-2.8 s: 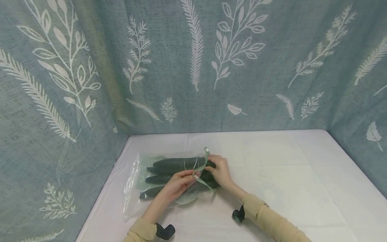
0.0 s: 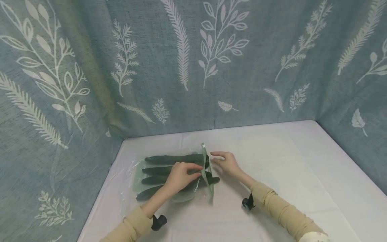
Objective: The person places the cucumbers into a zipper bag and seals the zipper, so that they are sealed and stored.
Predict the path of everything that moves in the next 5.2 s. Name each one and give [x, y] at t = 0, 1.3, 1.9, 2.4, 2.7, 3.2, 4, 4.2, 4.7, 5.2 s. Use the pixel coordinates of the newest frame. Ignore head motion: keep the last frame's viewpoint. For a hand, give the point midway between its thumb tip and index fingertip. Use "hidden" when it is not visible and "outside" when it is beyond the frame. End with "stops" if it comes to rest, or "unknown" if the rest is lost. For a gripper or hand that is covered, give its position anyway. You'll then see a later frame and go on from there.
clear zipper bag with green cartoon print: [168, 180] [171, 179] [169, 178] [189, 160] [201, 151] [209, 153] [211, 155] [214, 154] [216, 155] [217, 157]
left hand: [194, 169] [208, 197] [198, 183] [166, 146] [150, 128] [154, 120] [254, 128] [255, 128] [247, 129] [198, 127]
right hand: [204, 155] [196, 146] [200, 150] [215, 140] [232, 124] [240, 123] [246, 130] [248, 130] [246, 132] [253, 133]

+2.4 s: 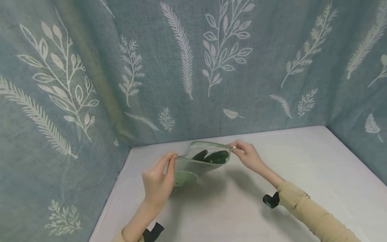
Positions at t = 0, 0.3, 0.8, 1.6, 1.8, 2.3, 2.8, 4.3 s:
clear zipper bag with green cartoon print: [193, 168] [205, 159] [213, 161] [215, 163] [218, 162] [220, 164] [221, 165] hidden
left hand: [170, 155] [155, 136] [159, 129] [258, 135] [259, 136] [252, 137] [201, 134] unknown
right hand: [221, 147] [236, 131] [244, 131] [250, 137] [252, 137] [251, 140] [258, 140] unknown

